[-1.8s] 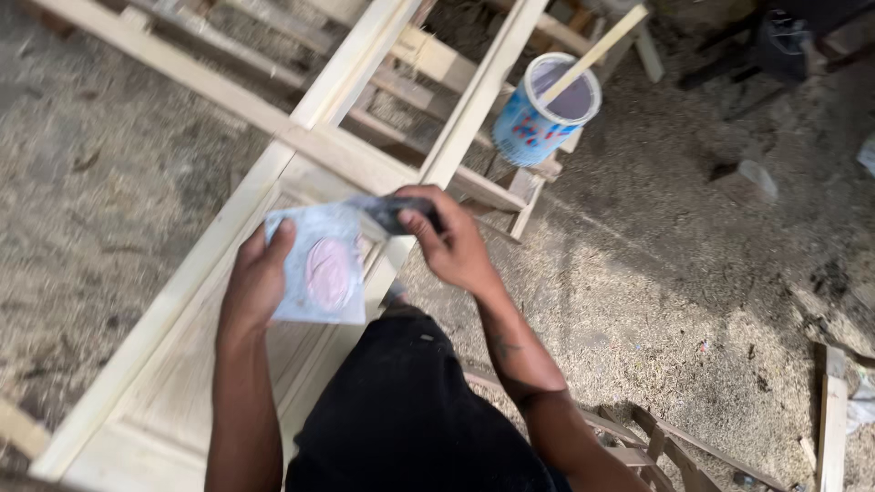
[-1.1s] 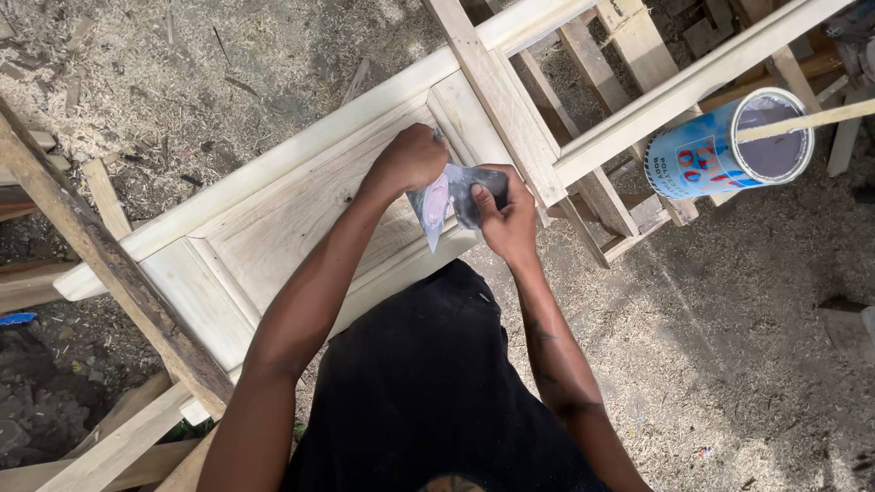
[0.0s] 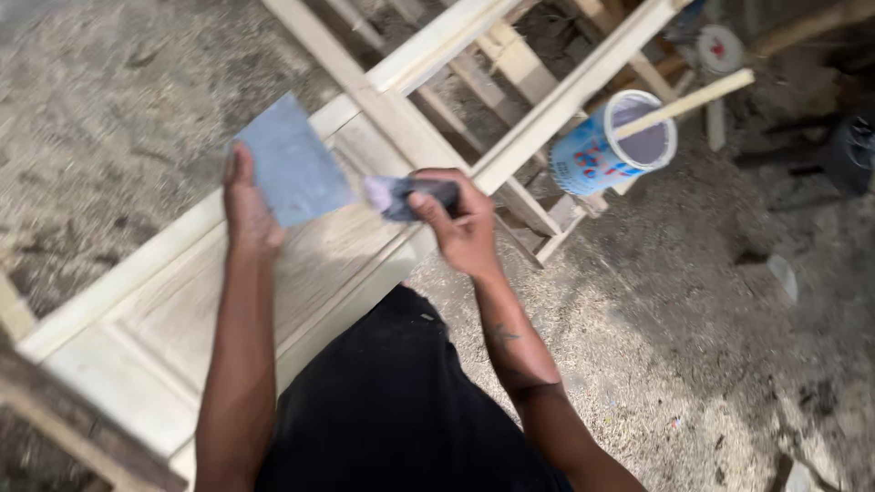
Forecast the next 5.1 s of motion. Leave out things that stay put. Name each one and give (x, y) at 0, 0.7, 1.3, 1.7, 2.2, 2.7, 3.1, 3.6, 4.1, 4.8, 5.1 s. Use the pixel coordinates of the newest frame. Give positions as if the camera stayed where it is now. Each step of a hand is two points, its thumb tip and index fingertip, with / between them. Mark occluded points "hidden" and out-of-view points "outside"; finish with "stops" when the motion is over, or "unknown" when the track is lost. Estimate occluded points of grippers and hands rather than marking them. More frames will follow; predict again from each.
large metal plate with pink putty: (291, 161) (284, 222) (139, 277) (205, 275) (193, 284) (165, 333) (169, 334) (188, 344) (197, 331) (191, 302) (193, 314)
small metal scraper: (407, 198) (328, 240) (348, 205) (271, 278) (284, 287) (293, 250) (288, 263) (294, 284) (295, 265) (254, 322) (285, 283)
left hand: (237, 143)/(250, 134) (222, 223)/(258, 195) (74, 301)/(105, 265) (168, 285)/(189, 267) (158, 299)/(178, 282) (122, 352)/(143, 330) (128, 357)/(148, 333) (146, 362)/(160, 338) (154, 345)/(167, 314) (148, 333)/(168, 291) (144, 348)/(167, 302)
right hand: (416, 199)/(414, 181) (345, 259)/(321, 253) (353, 198)/(349, 181) (297, 270)/(260, 282) (302, 268)/(274, 281) (307, 255)/(275, 256) (316, 251)/(288, 261) (311, 278)/(283, 285) (294, 274)/(279, 264) (271, 344)/(257, 338) (289, 292)/(276, 293)

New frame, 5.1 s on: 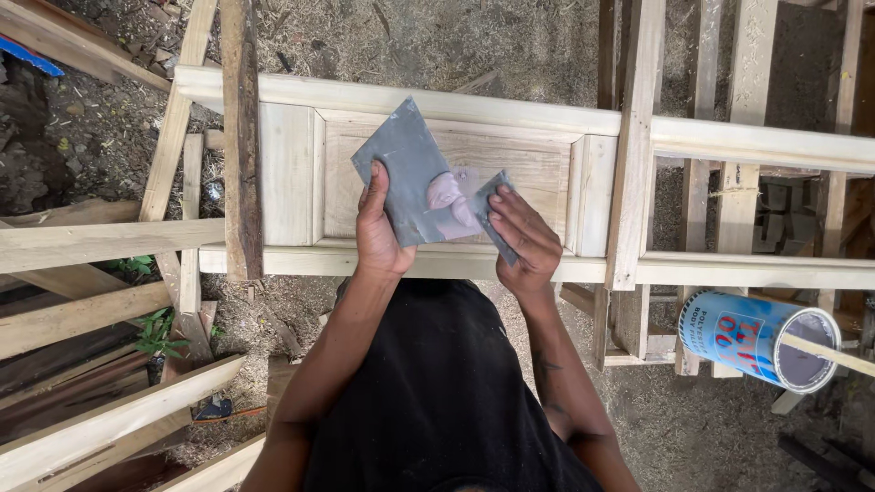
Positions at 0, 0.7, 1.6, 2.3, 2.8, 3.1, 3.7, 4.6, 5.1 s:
large metal plate with pink putty: (414, 175) (409, 168) (291, 177) (274, 166) (248, 161) (248, 155) (237, 160) (244, 164) (296, 171)
small metal scraper: (498, 216) (479, 221) (450, 177) (457, 167) (469, 166) (470, 176) (464, 161) (541, 183) (548, 164)
left hand: (372, 168)/(402, 150) (384, 163)/(406, 169) (246, 171)/(268, 155) (232, 153)/(255, 145) (207, 146)/(234, 140) (205, 142)/(235, 137) (193, 148)/(223, 144) (199, 149)/(227, 142) (256, 155)/(276, 147)
right hand: (489, 224)/(489, 217) (490, 239)/(457, 225) (458, 177)/(461, 166) (464, 162)/(463, 170) (476, 165)/(475, 168) (478, 170)/(477, 175) (473, 155)/(477, 156) (553, 182)/(555, 184) (558, 156)/(565, 162)

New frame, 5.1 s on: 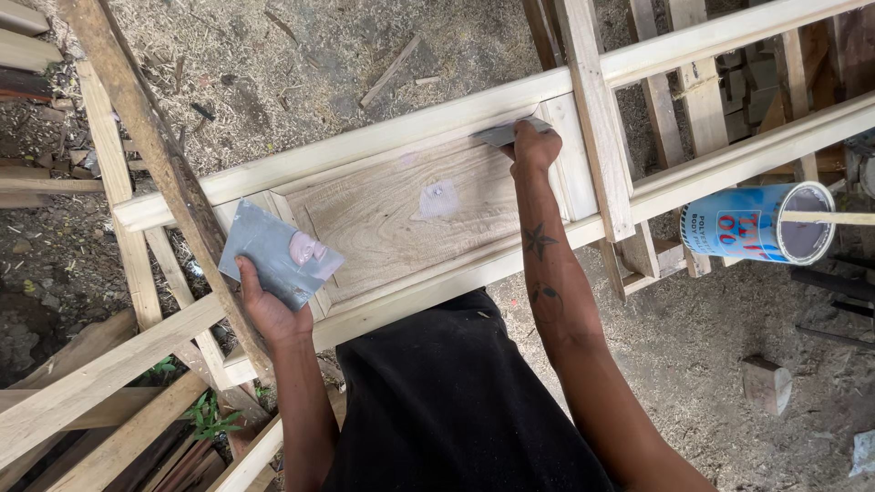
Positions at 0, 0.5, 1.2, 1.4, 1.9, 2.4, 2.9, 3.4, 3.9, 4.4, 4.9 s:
large metal plate with pink putty: (279, 254) (279, 235) (294, 242) (295, 232) (323, 219) (373, 187) (334, 235) (279, 222) (50, 271) (121, 290) (98, 288)
small metal scraper: (511, 133) (524, 156) (505, 135) (509, 129) (597, 148) (495, 247) (473, 196) (404, 227) (357, 207) (353, 203) (347, 190)
left hand: (236, 261)/(249, 238) (237, 238)/(251, 214) (255, 243)/(267, 222) (255, 232)/(268, 211) (282, 215)/(300, 190) (330, 196)/(356, 169) (287, 264)/(304, 221) (267, 255)/(289, 234) outside/(15, 263) (58, 309)/(95, 280) (36, 307)/(77, 280)
right hand: (519, 122)/(527, 124) (534, 150)/(536, 148) (511, 126)/(517, 128) (517, 122)/(525, 121) (611, 150)/(613, 140) (496, 258)/(495, 254) (479, 198)/(462, 201) (418, 249)/(399, 250) (365, 212)/(367, 199) (355, 202)/(358, 200) (355, 187)/(353, 183)

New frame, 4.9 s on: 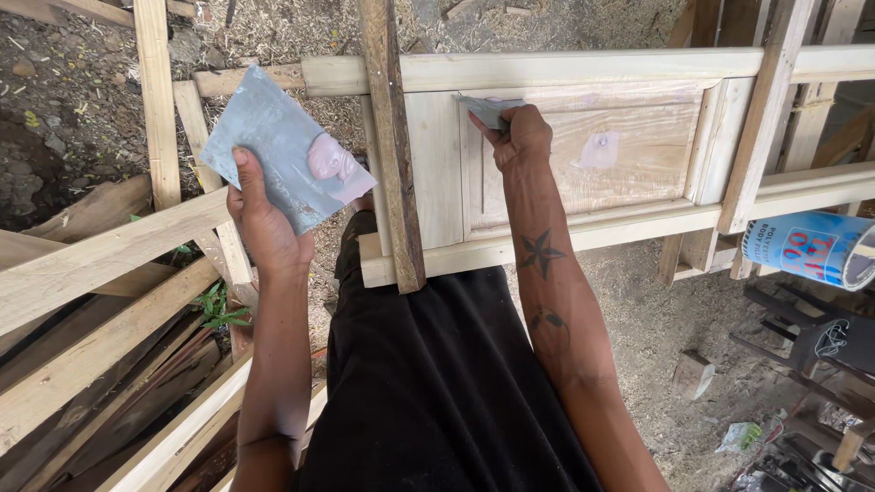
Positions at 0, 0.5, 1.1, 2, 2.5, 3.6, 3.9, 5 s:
large metal plate with pink putty: (284, 150) (286, 157) (311, 161) (397, 124) (323, 130) (325, 152) (371, 145) (459, 169)
small metal scraper: (492, 112) (529, 149) (523, 137) (493, 198) (534, 129) (591, 132) (544, 199) (561, 209)
left hand: (236, 155)/(252, 134) (240, 162)/(258, 141) (269, 162)/(286, 144) (350, 133)/(380, 108) (269, 152)/(289, 105) (279, 164)/(293, 128) (329, 156)/(340, 122) (440, 181)/(455, 174)
right hand: (507, 112)/(498, 106) (540, 149)/(531, 142) (532, 138)/(524, 136) (492, 214)/(489, 199) (544, 133)/(539, 128) (600, 146)/(602, 130) (550, 202)/(543, 187) (574, 232)/(552, 227)

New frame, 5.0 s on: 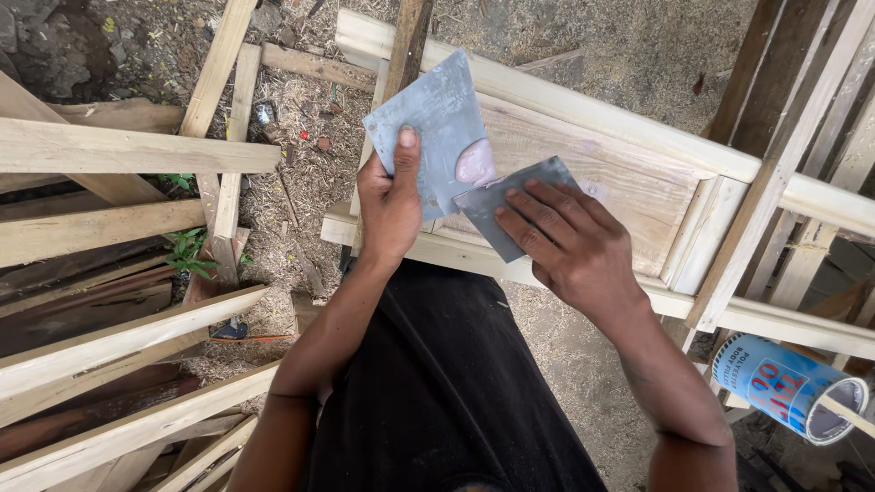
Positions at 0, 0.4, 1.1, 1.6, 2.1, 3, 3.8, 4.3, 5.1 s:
large metal plate with pink putty: (433, 137) (303, 103) (394, 130) (410, 110) (355, 85) (340, 101) (335, 108) (331, 110) (356, 126)
small metal scraper: (517, 206) (513, 191) (507, 166) (545, 175) (524, 180) (494, 158) (467, 160) (598, 179) (537, 211)
left hand: (410, 135)/(431, 145) (251, 114)/(271, 88) (344, 131)/(374, 106) (373, 118)/(393, 104) (314, 94)/(330, 76) (297, 94)/(312, 81) (291, 99)/(304, 86) (288, 105)/(298, 90) (314, 114)/(328, 99)
right hand: (525, 236)/(502, 217) (524, 154)/(516, 138) (515, 166)/(504, 163) (557, 188)/(530, 183) (524, 188)/(517, 178) (499, 163)/(491, 156) (472, 158)/(467, 147) (593, 184)/(596, 179) (533, 230)/(524, 198)

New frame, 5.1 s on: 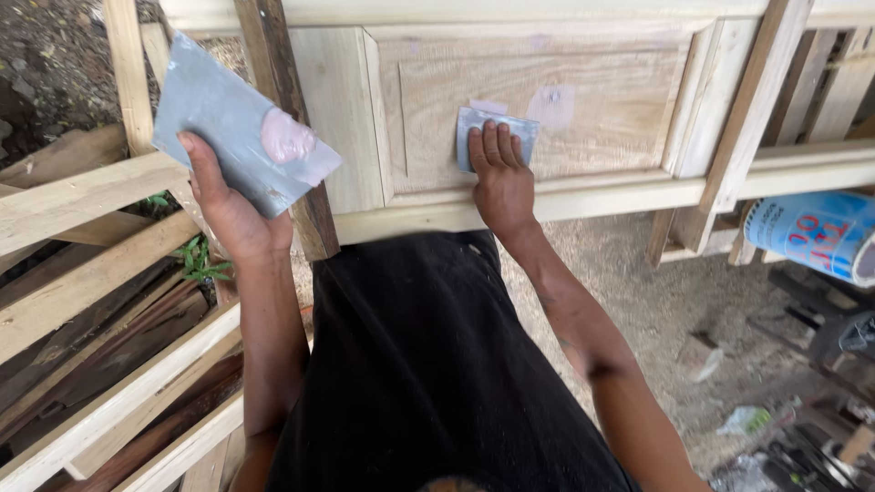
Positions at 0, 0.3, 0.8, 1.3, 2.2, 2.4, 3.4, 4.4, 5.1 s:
large metal plate with pink putty: (242, 126) (242, 112) (306, 106) (394, 106) (245, 179) (233, 175) (218, 168) (255, 139) (258, 129)
small metal scraper: (495, 141) (496, 103) (490, 187) (471, 188) (464, 189) (431, 194) (406, 145) (365, 197) (441, 164)
left hand: (178, 140)/(200, 103) (183, 133)/(201, 97) (258, 108)/(274, 77) (359, 112)/(379, 142) (192, 189)/(228, 166) (187, 190)/(220, 163) (142, 209)/(168, 132) (192, 171)/(221, 109) (211, 154)/(237, 111)
right hand: (496, 165)/(476, 131) (505, 127)/(484, 94) (504, 194)/(488, 175) (479, 208)/(453, 204) (493, 185)/(467, 183) (471, 188)/(440, 185) (437, 150)/(404, 144) (392, 216)/(378, 209) (443, 187)/(430, 181)

